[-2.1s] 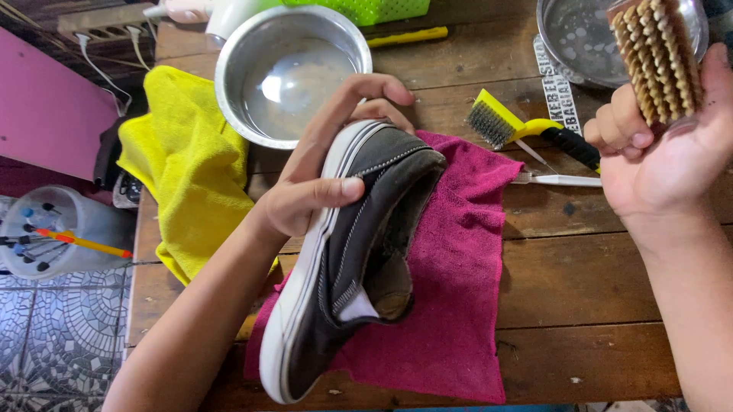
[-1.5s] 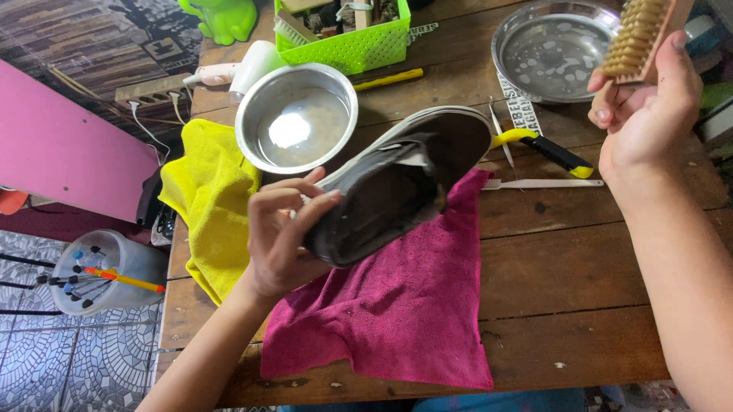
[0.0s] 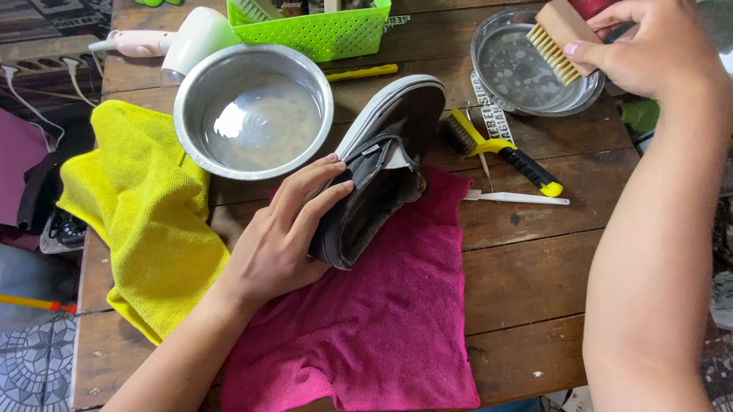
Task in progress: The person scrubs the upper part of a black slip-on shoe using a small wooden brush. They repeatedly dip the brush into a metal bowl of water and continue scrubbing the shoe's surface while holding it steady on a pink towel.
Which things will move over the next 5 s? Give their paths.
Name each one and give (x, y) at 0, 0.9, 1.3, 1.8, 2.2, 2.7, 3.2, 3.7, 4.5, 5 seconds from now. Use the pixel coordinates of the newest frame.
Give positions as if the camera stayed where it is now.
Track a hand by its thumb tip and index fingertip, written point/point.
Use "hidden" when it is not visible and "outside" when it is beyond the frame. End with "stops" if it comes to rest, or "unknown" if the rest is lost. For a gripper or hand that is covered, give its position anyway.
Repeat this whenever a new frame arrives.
small wooden brush with pale bristles: (566, 41) (535, 66) (535, 69) (537, 72) (540, 75) (546, 63) (567, 46) (570, 31) hidden hidden
left hand: (349, 240)/(349, 184) (331, 228)/(363, 194) (337, 229)/(363, 195) (336, 229)/(362, 196) (335, 228)/(361, 195) (335, 227)/(361, 194) (339, 231)/(361, 194) (327, 227)/(360, 195) (340, 226)/(361, 192) (340, 225)/(362, 191)
right hand: (567, 55)/(584, 37) (540, 82)/(556, 65) (542, 84)/(554, 70) (543, 88)/(558, 76) (542, 88)/(559, 76) (550, 77)/(568, 57) (563, 76)/(586, 37) (557, 74)/(580, 49) unknown

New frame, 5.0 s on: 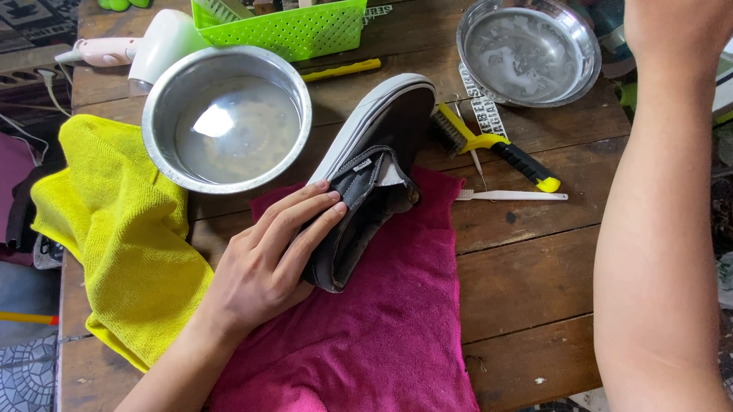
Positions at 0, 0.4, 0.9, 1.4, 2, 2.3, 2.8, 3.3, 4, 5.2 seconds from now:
small wooden brush with pale bristles: hidden hidden outside outside (412, 231) (420, 229) (392, 286) (408, 247) (411, 247) (392, 275)
left hand: (320, 242)/(342, 206) (316, 249)/(339, 212) (338, 288)/(340, 212) (323, 263)/(332, 201) (318, 277)/(350, 221) (306, 275)/(359, 228) (338, 291)/(359, 236) (336, 286)/(359, 234) (338, 287)/(361, 238) (335, 285)/(355, 234)

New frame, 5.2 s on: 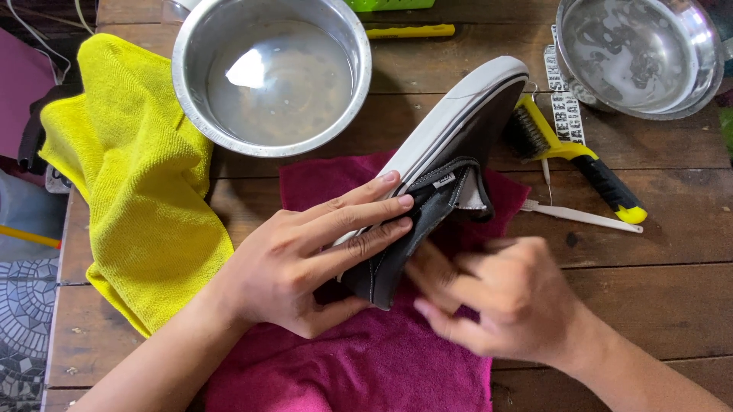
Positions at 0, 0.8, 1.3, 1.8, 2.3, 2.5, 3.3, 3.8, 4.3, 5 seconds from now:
small wooden brush with pale bristles: (429, 278) (432, 275) (444, 260) (423, 292) (443, 254) (442, 262) (424, 295) (462, 240) (437, 286) (467, 232)
right hand: (429, 291)/(423, 262) (424, 297)/(415, 260) (436, 281)/(421, 243) (421, 307)/(409, 264) (442, 278)/(423, 244) (435, 289)/(426, 256) (428, 304)/(418, 271) (453, 262)/(449, 240) (438, 305)/(428, 272) (457, 260)/(482, 261)

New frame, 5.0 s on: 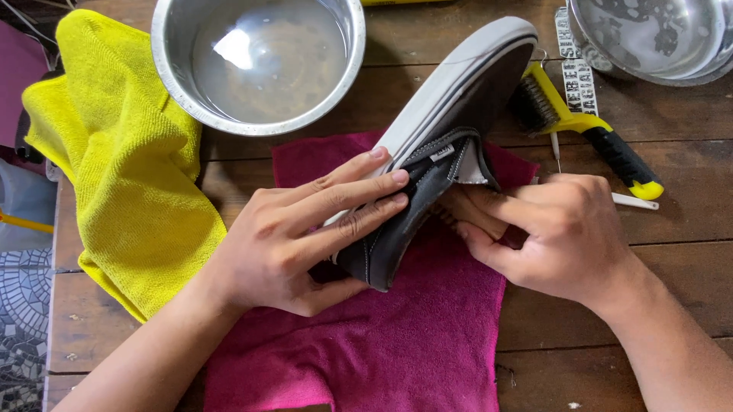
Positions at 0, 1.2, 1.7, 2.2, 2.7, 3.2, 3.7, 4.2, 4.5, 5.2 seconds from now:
black slip-on shoe: (435, 152) (437, 157) (432, 153) (431, 153) (431, 152) (432, 155) (430, 156) (431, 155) (426, 153) (420, 149)
small wooden brush with pale bristles: (470, 213) (439, 258) (444, 241) (437, 252) (464, 224) (428, 265) (460, 218) (419, 276) (419, 265) (448, 213)
left hand: (377, 266)/(406, 209) (375, 269)/(406, 209) (375, 271)/(402, 207) (371, 265)/(402, 206) (375, 269)/(400, 204) (374, 270)/(400, 206) (373, 270)/(399, 205) (370, 268)/(399, 204) (373, 273)/(395, 201) (370, 277)/(386, 193)
right hand: (459, 242)/(486, 243) (430, 276)/(430, 251) (432, 261)/(434, 222) (423, 289)/(423, 216) (467, 235)/(449, 208) (423, 279)/(413, 228) (448, 247)/(451, 221) (417, 289)/(408, 250) (423, 279)/(417, 251) (438, 246)/(447, 220)

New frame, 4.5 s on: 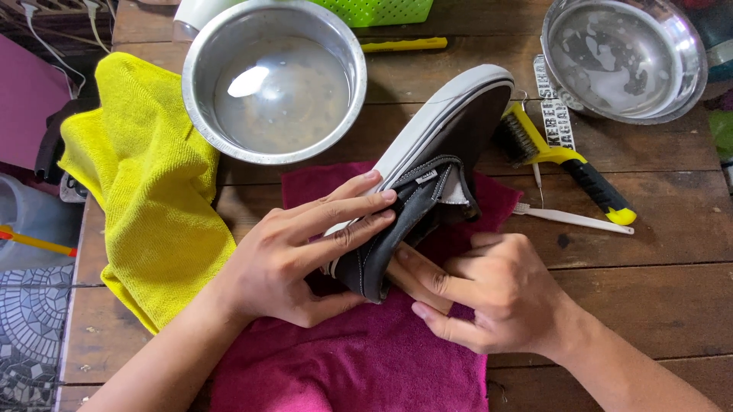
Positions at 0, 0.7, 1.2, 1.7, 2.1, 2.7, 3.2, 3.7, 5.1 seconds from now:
small wooden brush with pale bristles: (416, 280) (442, 233) (427, 260) (414, 286) (437, 242) (442, 232) (434, 250) (425, 261) (431, 250)
left hand: (373, 287)/(393, 221) (371, 290)/(385, 214) (371, 290)/(385, 217) (371, 290)/(387, 218) (373, 290)/(389, 217) (373, 292)/(385, 214) stops
right hand: (419, 294)/(414, 268) (434, 263)/(441, 240) (424, 282)/(417, 243) (418, 296)/(404, 248) (433, 275)/(447, 266) (435, 269)/(460, 270) (429, 278)/(419, 237) (429, 283)/(434, 249) (431, 275)/(424, 228)

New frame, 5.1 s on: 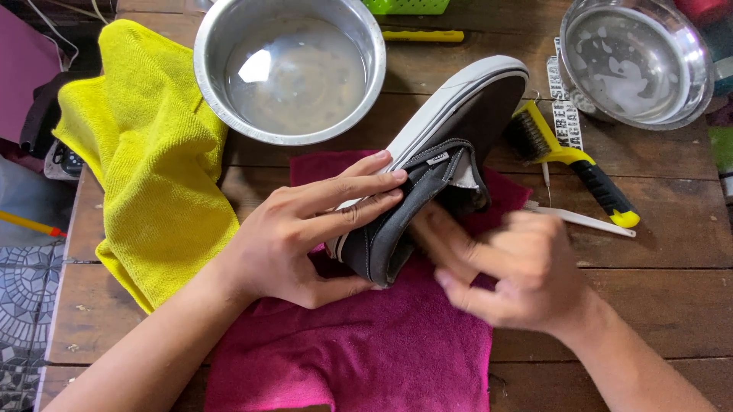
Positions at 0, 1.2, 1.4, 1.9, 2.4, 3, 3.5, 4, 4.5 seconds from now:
black slip-on shoe: (432, 166) (431, 166) (432, 165) (435, 173) (436, 173) (437, 180) (429, 180) stops
small wooden brush with pale bristles: (440, 243) (448, 236) (456, 225) (448, 238) outside outside (669, 58) (670, 63) (660, 66)
left hand: (382, 283)/(400, 199) (382, 277)/(401, 203) (385, 278)/(403, 203) (382, 279)/(402, 206) (386, 285)/(401, 199) (360, 276)/(394, 204) (374, 288)/(396, 198) stops
right hand: (438, 268)/(434, 220) (437, 273)/(439, 253) (447, 257)/(446, 229) (444, 258)/(455, 251) outside (725, 14)/(718, 26) (663, 57)/(689, 85) (645, 50)/(720, 87) (649, 84)/(682, 103)

